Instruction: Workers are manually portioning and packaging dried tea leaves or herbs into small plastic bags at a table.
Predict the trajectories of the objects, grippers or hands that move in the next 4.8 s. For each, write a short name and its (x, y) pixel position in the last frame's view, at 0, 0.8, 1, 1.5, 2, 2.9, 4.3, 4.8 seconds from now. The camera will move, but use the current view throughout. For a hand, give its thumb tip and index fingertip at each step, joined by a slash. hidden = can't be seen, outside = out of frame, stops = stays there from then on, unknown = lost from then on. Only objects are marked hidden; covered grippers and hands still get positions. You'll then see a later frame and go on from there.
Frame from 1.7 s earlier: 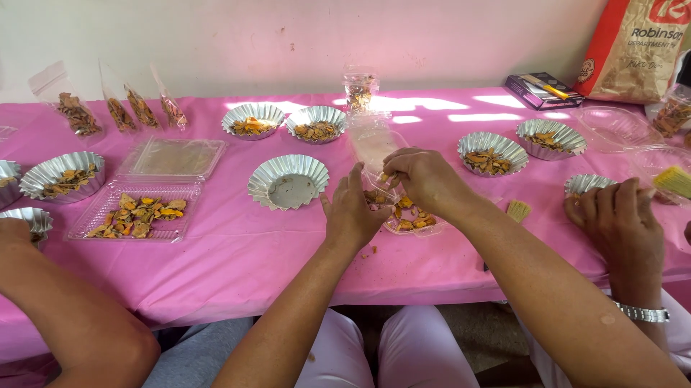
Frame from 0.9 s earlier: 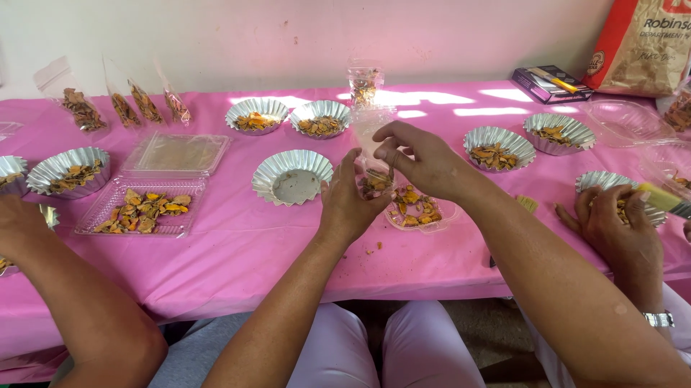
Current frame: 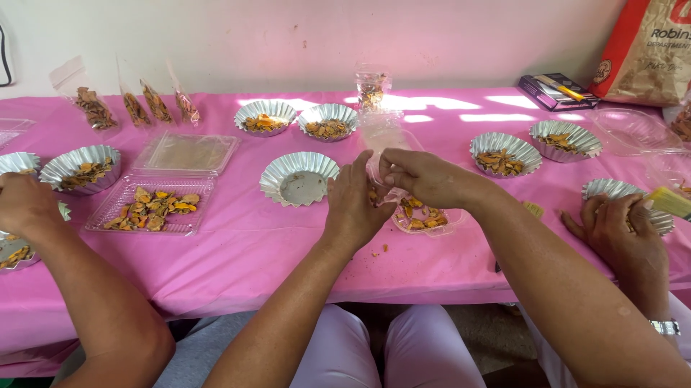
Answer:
small clear zip bag of dried herbs: (378, 188) (377, 193) (347, 184) (337, 183) (367, 192) (383, 193) (366, 193) (366, 190)
left hand: (392, 206)/(369, 153) (389, 207)/(368, 153) (368, 200)/(334, 149) (359, 199)/(321, 151) (387, 210)/(353, 158) (399, 211)/(371, 159) (385, 207)/(351, 157) (384, 205)/(351, 154)
right hand: (387, 183)/(382, 180) (386, 179)/(383, 176) (404, 195)/(400, 177) (382, 249)/(382, 246) (381, 168)/(376, 163) (393, 177)/(392, 170) (402, 219)/(398, 198) (406, 215)/(396, 203)

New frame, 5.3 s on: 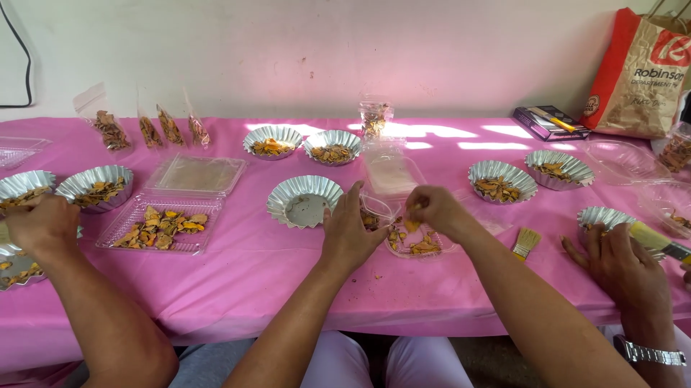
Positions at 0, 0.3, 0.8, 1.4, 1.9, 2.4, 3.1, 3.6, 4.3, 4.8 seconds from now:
small clear zip bag of dried herbs: (375, 214) (383, 216) (385, 217) (388, 220) (387, 220) (385, 224) (380, 224) (371, 217) (369, 219) (381, 223)
orange dried herb slice: (412, 222) (408, 183) hidden hidden hidden hidden hidden hidden hidden hidden
pinch of dried herb pieces: hidden hidden hidden hidden hidden hidden hidden (426, 248) (418, 224) (411, 189)
left hand: (390, 231)/(361, 182) (397, 234)/(369, 185) (398, 234)/(370, 186) (400, 236)/(376, 186) (398, 235)/(376, 184) (397, 237)/(375, 188) (397, 240)/(369, 187) (389, 237)/(353, 189) (386, 234)/(354, 192) (392, 241)/(362, 196)
right hand: (409, 223)/(404, 211) (402, 174)/(410, 159) (393, 194)/(388, 179) (407, 206)/(386, 215) (396, 216)/(386, 220) (386, 231)/(380, 225) (385, 227)/(378, 220) (391, 198)/(387, 175) (417, 235)/(409, 228) (403, 196)/(404, 173)

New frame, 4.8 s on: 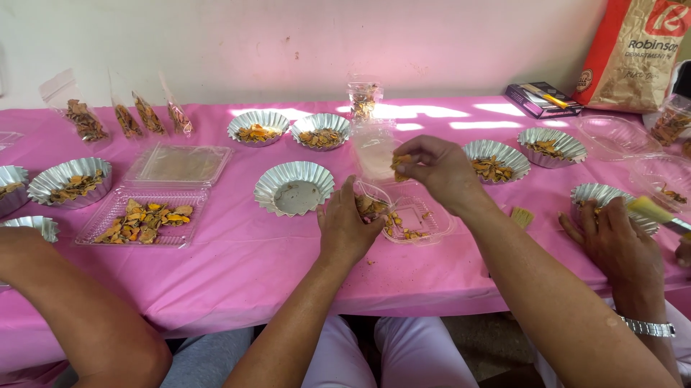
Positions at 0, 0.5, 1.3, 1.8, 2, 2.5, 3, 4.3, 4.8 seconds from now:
small clear zip bag of dried herbs: (371, 204) (371, 204) (372, 207) (354, 197) (353, 198) (352, 203) (357, 201) (369, 204) (367, 203)
pinch of dried herb pieces: (401, 167) (383, 194) hidden hidden hidden hidden hidden hidden hidden
left hand: (384, 222)/(352, 177) (387, 222)/(354, 176) (388, 224)/(360, 178) (375, 209)/(337, 166) (372, 209)/(335, 168) (371, 213)/(335, 171) (373, 214)/(339, 168) (384, 219)/(352, 173) (388, 220)/(354, 173)
right hand: (393, 175)/(393, 151) (395, 187)/(391, 190) (397, 205)/(376, 203) (408, 180)/(397, 166) (396, 231)/(383, 207) (392, 234)/(381, 219) (390, 219)/(382, 214) (385, 172)/(378, 169) (379, 202)/(366, 195)

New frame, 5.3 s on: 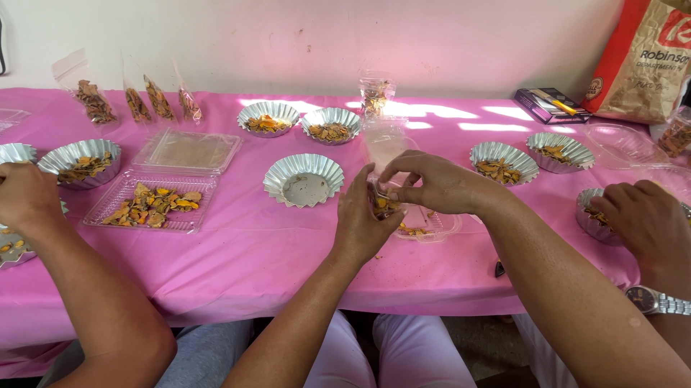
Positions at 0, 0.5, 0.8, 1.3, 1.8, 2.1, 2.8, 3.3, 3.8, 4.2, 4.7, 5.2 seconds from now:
small clear zip bag of dried herbs: (383, 199) (383, 195) (387, 199) (361, 186) (363, 190) (365, 194) (381, 199) (380, 196) (362, 192) (361, 194) (371, 197) (367, 196)
thin dried herb sliver: hidden hidden hidden hidden hidden (393, 218) (390, 174) hidden hidden hidden hidden hidden
left hand: (402, 218)/(373, 167) (402, 213)/(371, 161) (400, 213)/(376, 166) (377, 200)/(345, 153) (380, 206)/(348, 156) (382, 209)/(352, 159) (393, 216)/(368, 166) (394, 214)/(368, 165) (382, 206)/(346, 161) (380, 207)/(344, 163) (386, 214)/(358, 166) (384, 212)/(352, 167)
right hand: (392, 194)/(379, 183) (398, 198)/(396, 189) (397, 210)/(383, 199) (404, 173)/(396, 154) (390, 231)/(387, 225) (398, 229)/(395, 220) (390, 164)/(392, 150) (389, 174)/(385, 188) (400, 203)/(389, 200) (403, 205)/(399, 203) (391, 164)/(383, 153) (404, 201)/(398, 197)

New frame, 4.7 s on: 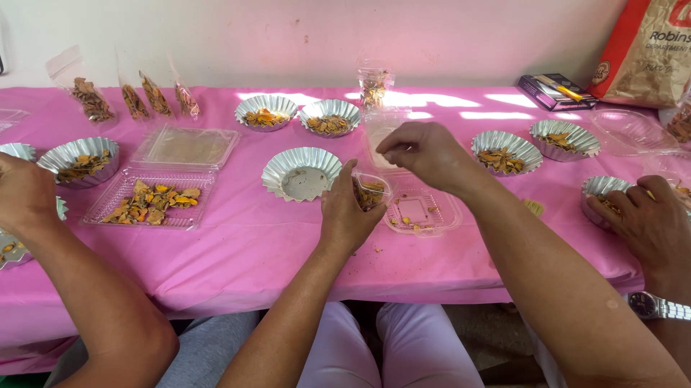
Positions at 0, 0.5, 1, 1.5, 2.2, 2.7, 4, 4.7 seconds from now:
right hand: (388, 158)/(379, 147) (403, 195)/(398, 191) (404, 196)/(401, 197) (406, 199)/(405, 200) (411, 181)/(402, 182) (409, 225)/(400, 223) (391, 158)/(381, 149) (407, 214)/(408, 213)

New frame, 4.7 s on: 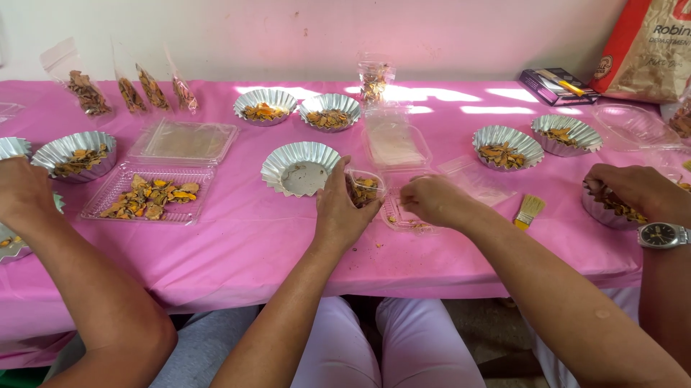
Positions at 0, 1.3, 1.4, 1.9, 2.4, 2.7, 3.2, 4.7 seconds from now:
right hand: (405, 210)/(406, 209) (376, 174)/(373, 161) (376, 174)/(371, 161) (418, 230)/(418, 221) (421, 231)/(414, 227) (432, 225)/(427, 224) (434, 230)/(428, 231) (433, 227)/(431, 230)

